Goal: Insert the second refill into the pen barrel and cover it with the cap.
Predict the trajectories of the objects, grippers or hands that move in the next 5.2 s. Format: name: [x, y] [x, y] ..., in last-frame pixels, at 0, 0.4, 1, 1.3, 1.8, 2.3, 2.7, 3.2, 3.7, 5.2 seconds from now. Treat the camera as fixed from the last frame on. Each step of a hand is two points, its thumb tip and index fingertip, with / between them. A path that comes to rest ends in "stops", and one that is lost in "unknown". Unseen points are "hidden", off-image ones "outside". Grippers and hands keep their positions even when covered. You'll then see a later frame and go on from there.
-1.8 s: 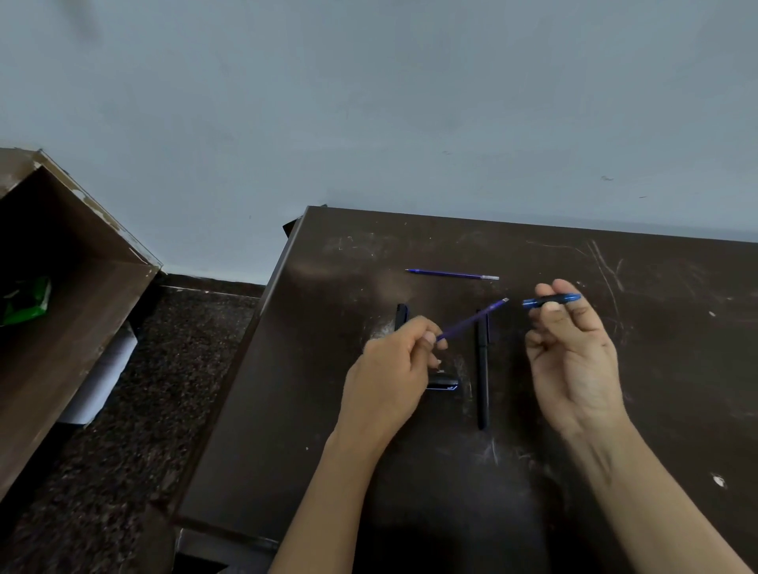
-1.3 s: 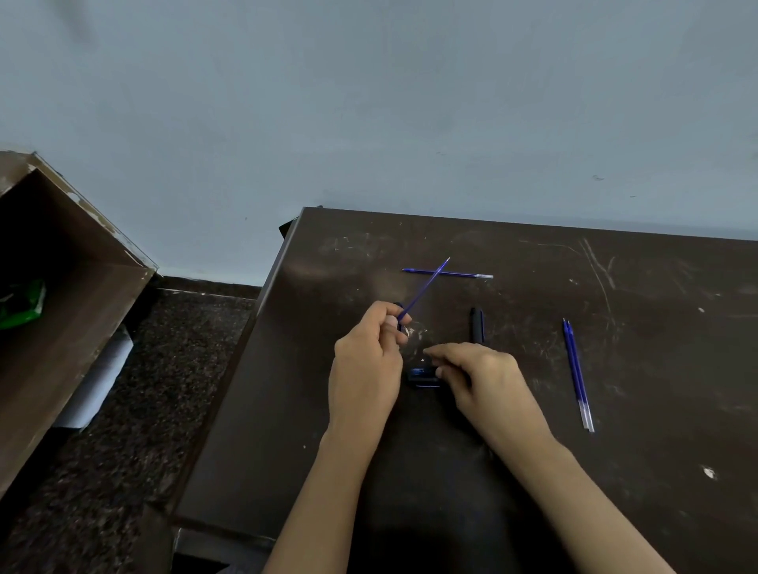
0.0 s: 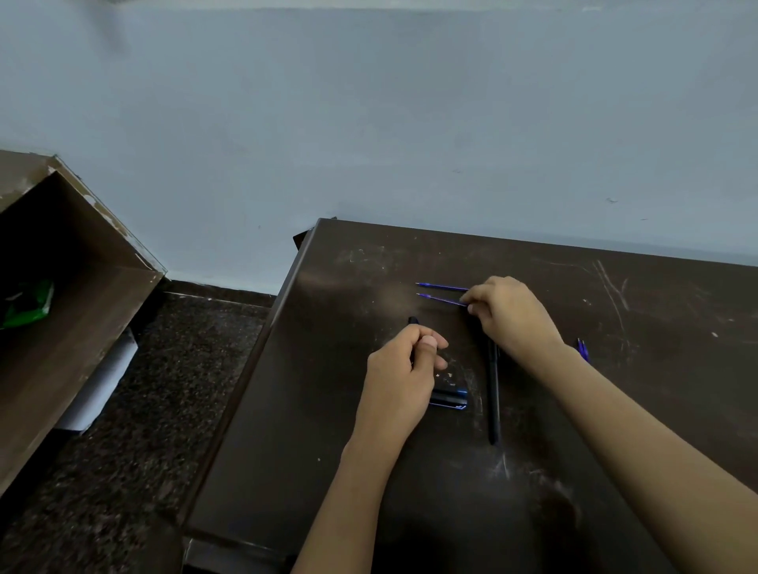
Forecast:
blue ink refill: [457, 303] [456, 298] [458, 290] [461, 290] [472, 292] stops
black pen barrel: hidden hidden hidden hidden [456, 335] [472, 333] [470, 346] [462, 342] [458, 323] [492, 342]
pen grip section with blue tip: [448, 392] [448, 392] [448, 392] [448, 392] [448, 392] [448, 392] [448, 392] [448, 392] hidden [524, 309]
blue ink refill: [585, 352] [585, 352] [585, 352] [585, 352] [585, 352] [593, 383] [576, 330] [496, 325] [476, 304] [506, 329]
left hand: [429, 335]/[445, 342] [430, 333]/[447, 343] [431, 332]/[447, 342] [439, 332]/[454, 342] [449, 328]/[467, 329] [462, 331]/[477, 326] [462, 338]/[483, 347] [457, 335]/[470, 331] [447, 321]/[471, 315] [488, 323]/[500, 338]
right hand: [475, 301]/[462, 297] [471, 295]/[468, 274] [477, 284]/[466, 279] [480, 281]/[469, 272] [592, 362]/[613, 367] [582, 379]/[605, 399] [587, 324]/[570, 326] [483, 336]/[469, 332] [451, 393]/[443, 371] [529, 308]/[518, 308]

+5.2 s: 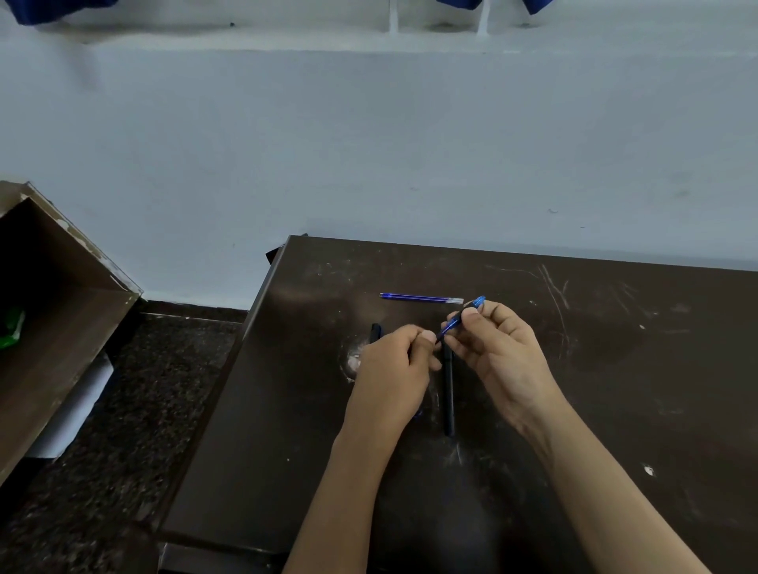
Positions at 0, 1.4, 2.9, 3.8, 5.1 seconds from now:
black pen barrel: [434, 342] [423, 347] [414, 356] [432, 350] [431, 340]
pen grip section with blue tip: [467, 312] [459, 328] [457, 331] [456, 333] [456, 321]
left hand: [429, 325]/[441, 338] [442, 336]/[437, 341] [435, 344]/[431, 341] [432, 336]/[431, 347] [424, 335]/[437, 348]
right hand: [464, 311]/[455, 311] [453, 324]/[446, 326] [448, 330]/[443, 331] [447, 331]/[444, 334] [443, 328]/[435, 320]

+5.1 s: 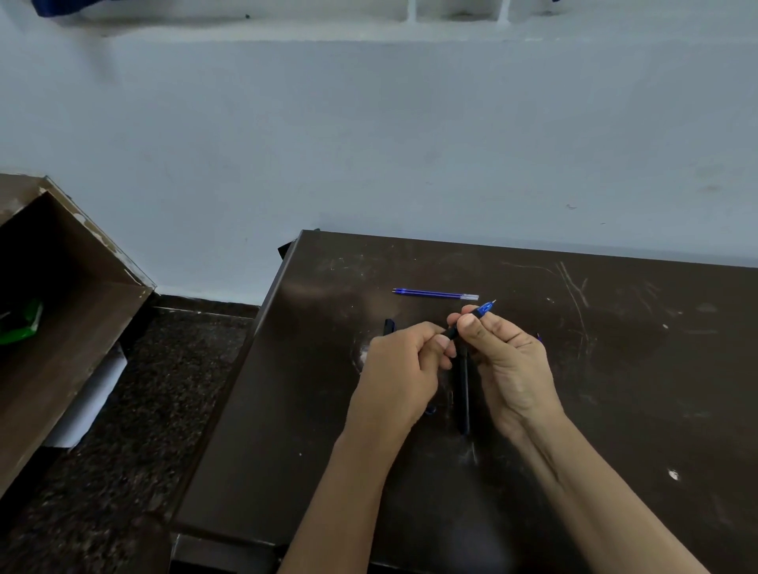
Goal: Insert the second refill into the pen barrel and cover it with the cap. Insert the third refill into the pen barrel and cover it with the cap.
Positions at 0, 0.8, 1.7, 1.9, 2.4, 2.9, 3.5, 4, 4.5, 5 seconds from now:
black pen barrel: [448, 335] [390, 325] [409, 350] [415, 353] [420, 368] [447, 363] [467, 355] [476, 352] stops
pen grip section with blue tip: [474, 316] [431, 317] [434, 347] [440, 351] hidden hidden hidden hidden hidden hidden
black pen cap: hidden [431, 372] [474, 342] [470, 349] [457, 362] [465, 342] [457, 340] [456, 335] [461, 334] [463, 335]
left hand: [441, 330]/[453, 343] [400, 323]/[405, 313] [407, 339]/[410, 336] [419, 344]/[421, 341] [435, 357]/[432, 342] [443, 373]/[440, 359] [445, 358]/[431, 350] [450, 360]/[442, 341] [456, 369]/[454, 344] [460, 369]/[453, 337]
right hand: [461, 323]/[453, 314] [427, 372]/[421, 361] [482, 345]/[470, 329] [472, 353]/[456, 341] [471, 363]/[454, 352] [493, 352]/[477, 322] [475, 401]/[453, 355] [481, 396]/[455, 361] [485, 394]/[452, 366] [486, 391]/[456, 367]

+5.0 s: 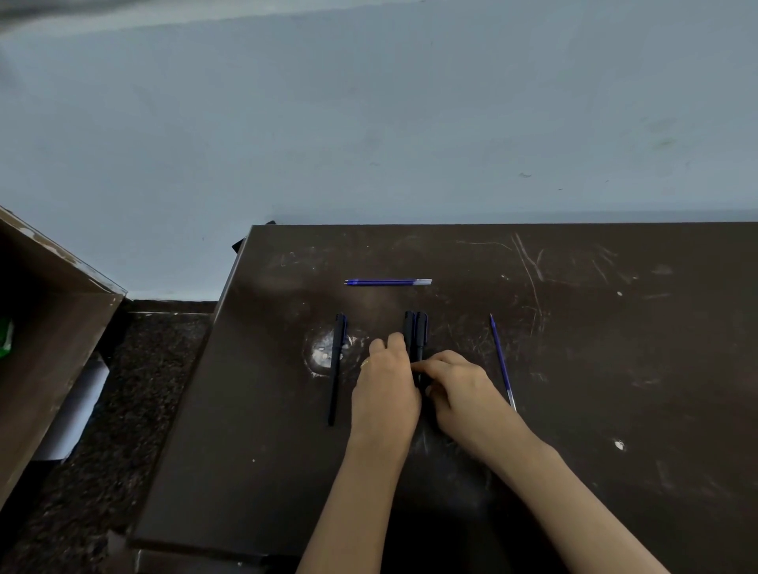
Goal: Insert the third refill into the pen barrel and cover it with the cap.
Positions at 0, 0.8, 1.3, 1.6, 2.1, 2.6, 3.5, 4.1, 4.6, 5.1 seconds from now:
black pen barrel: [410, 354] [354, 404] stops
black pen barrel: [334, 385] [373, 367] [399, 355] [397, 365] [395, 347] [370, 355] [317, 342] [328, 339] hidden hidden
black pen cap: [340, 329] [335, 332] [432, 321] [436, 340] [413, 340] [399, 342] [397, 351] [351, 399] [347, 406] [347, 406]
pen grip section with blue tip: hidden hidden hidden hidden hidden hidden [332, 329] [350, 320] [392, 331] [398, 336]
left hand: [407, 360]/[401, 328] [325, 366]/[318, 352] [392, 363]/[405, 352] [413, 363]/[412, 369] [396, 342]/[393, 355] [386, 343]/[384, 346] [322, 332]/[334, 338] [337, 326]/[346, 336] [370, 343]/[380, 363] [374, 344]/[379, 376]
right hand: [434, 381]/[404, 359] [419, 375]/[399, 354] [429, 333]/[440, 303] [427, 343]/[429, 332] [404, 347]/[405, 336] [397, 349]/[395, 340] [414, 351]/[408, 342] [372, 392]/[366, 389] [373, 341]/[378, 348] [377, 342]/[378, 345]

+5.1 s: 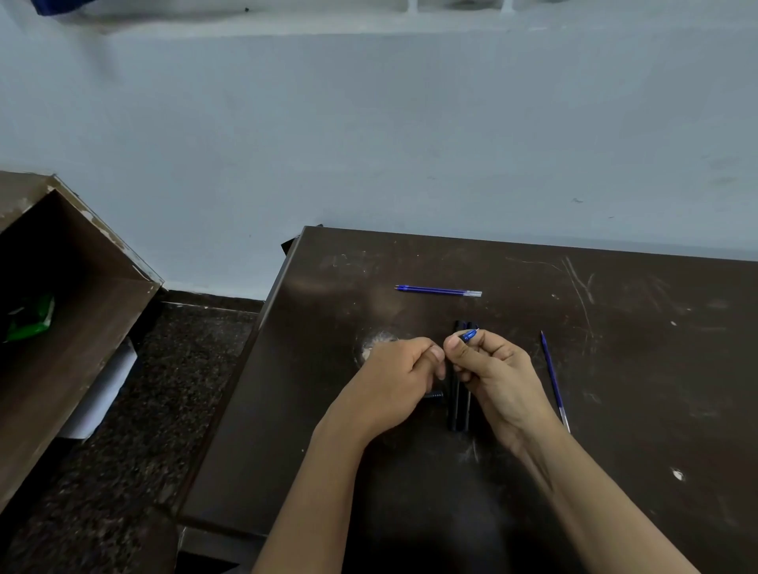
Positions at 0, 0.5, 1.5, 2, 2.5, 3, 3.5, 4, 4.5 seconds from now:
left hand: [439, 344]/[444, 375] [438, 337]/[447, 373] [447, 348]/[448, 367] [445, 337]/[447, 376] [447, 341]/[450, 362] [443, 326]/[450, 370] [445, 333]/[460, 360] stops
right hand: [443, 342]/[442, 345] [448, 341]/[441, 334] [448, 340]/[443, 334] [454, 336]/[446, 325] [451, 336]/[442, 332] [453, 328]/[434, 315] [452, 332]/[445, 324] [461, 335]/[449, 308] [455, 336]/[451, 320]

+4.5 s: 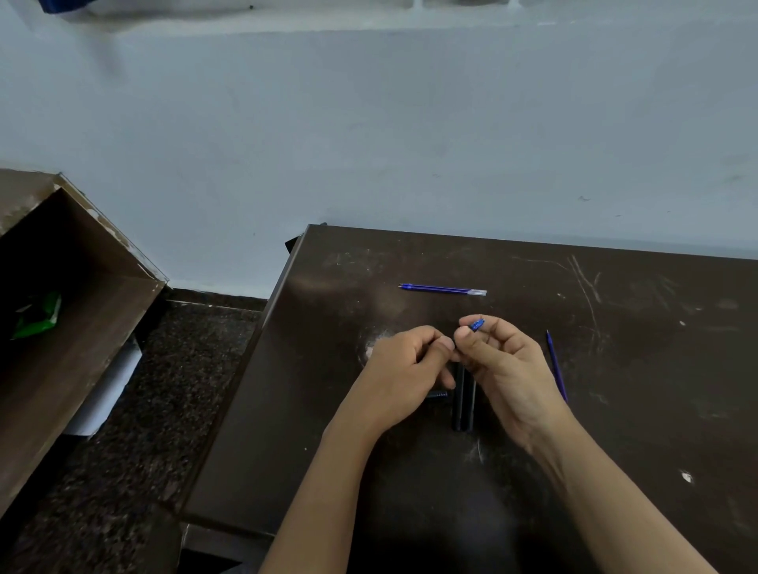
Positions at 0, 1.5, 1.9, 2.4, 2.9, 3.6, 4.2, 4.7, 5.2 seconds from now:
pen grip section with blue tip: [471, 329] [440, 363] [420, 385] [427, 385] stops
blue ink refill: hidden [404, 298] [401, 294] [414, 290] [419, 299] [423, 295] [422, 291] [435, 296] [441, 296]
left hand: [451, 337]/[462, 355] [387, 319]/[404, 322] [388, 317]/[401, 318] [406, 318]/[420, 322] [391, 314]/[405, 315] [397, 315]/[407, 316] [398, 315]/[409, 318] [407, 322]/[420, 316] [415, 330]/[416, 323]
right hand: [460, 335]/[456, 319] [448, 370]/[430, 356] [428, 377]/[409, 369] [415, 300]/[411, 294] [435, 298]/[428, 297] [431, 290]/[430, 273] [433, 288]/[428, 279] [455, 302]/[453, 287] [546, 382]/[566, 383]

